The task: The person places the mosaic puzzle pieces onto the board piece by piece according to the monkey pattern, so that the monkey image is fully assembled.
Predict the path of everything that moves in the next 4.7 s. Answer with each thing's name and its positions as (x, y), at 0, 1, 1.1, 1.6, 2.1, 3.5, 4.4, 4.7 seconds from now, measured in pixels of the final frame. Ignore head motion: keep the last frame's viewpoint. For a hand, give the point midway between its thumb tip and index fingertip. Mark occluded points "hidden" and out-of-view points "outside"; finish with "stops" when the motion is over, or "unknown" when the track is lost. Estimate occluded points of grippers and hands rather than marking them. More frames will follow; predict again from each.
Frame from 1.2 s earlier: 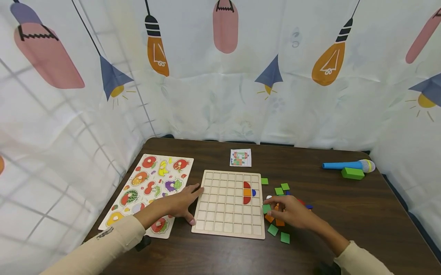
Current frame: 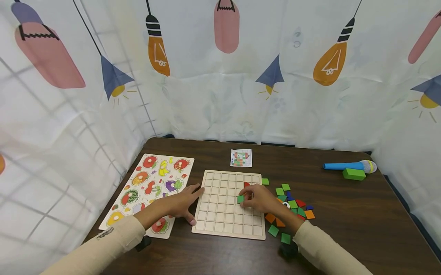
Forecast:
right hand: (233, 203) (233, 203) (233, 202) (237, 197) (261, 199) (280, 208) stops

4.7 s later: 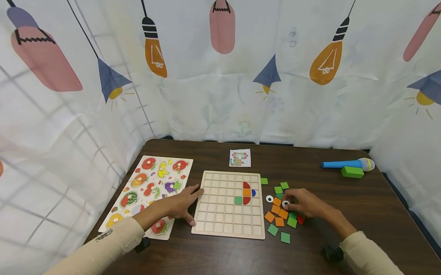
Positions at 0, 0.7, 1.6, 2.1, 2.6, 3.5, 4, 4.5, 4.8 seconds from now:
round white eye piece: (285, 204) (272, 197) (251, 191) (242, 191) (238, 191) stops
right hand: (277, 207) (263, 200) (243, 194) (234, 192) (230, 193) (231, 194) (231, 194) (233, 191) (249, 183)

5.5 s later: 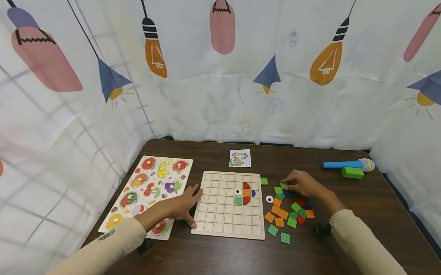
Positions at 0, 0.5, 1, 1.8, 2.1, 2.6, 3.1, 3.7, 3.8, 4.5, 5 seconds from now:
light green square tile: (284, 186) (284, 185) (285, 185) (271, 181) (258, 183) (244, 182) (239, 184) stops
right hand: (278, 187) (277, 187) (278, 187) (262, 185) (252, 185) (236, 185) (232, 186) (233, 191) (232, 193) stops

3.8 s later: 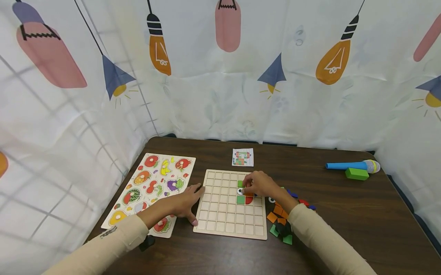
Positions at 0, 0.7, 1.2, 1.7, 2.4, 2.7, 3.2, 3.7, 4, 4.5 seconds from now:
light green square tile: (281, 190) (281, 190) hidden hidden (281, 191) (281, 190) (280, 188) (281, 187) (278, 183) (269, 180)
right hand: (235, 192) (233, 193) (233, 194) (234, 189) (269, 187) (275, 191) (273, 189) (273, 189) (269, 185) (260, 184)

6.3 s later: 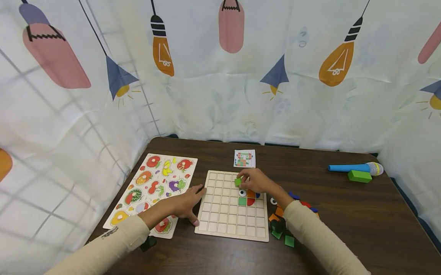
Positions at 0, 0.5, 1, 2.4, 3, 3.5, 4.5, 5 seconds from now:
light green square tile: (270, 182) (270, 182) (270, 182) (269, 182) (269, 182) (270, 183) (260, 179) (247, 179)
right hand: (231, 184) (229, 186) (229, 184) (263, 183) (262, 183) (262, 185) (250, 183) (239, 182)

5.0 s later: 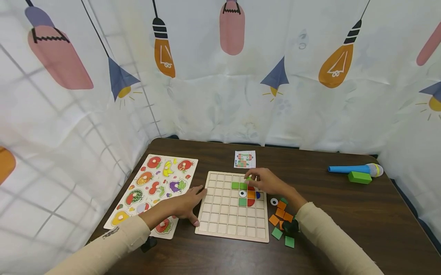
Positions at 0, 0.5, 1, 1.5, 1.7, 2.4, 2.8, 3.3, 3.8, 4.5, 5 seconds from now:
light green square tile: (247, 180) (236, 181) (230, 182) (227, 184) stops
right hand: (239, 182) (229, 182) (223, 185) (221, 187) (221, 187) (243, 176) (271, 189) (296, 204) stops

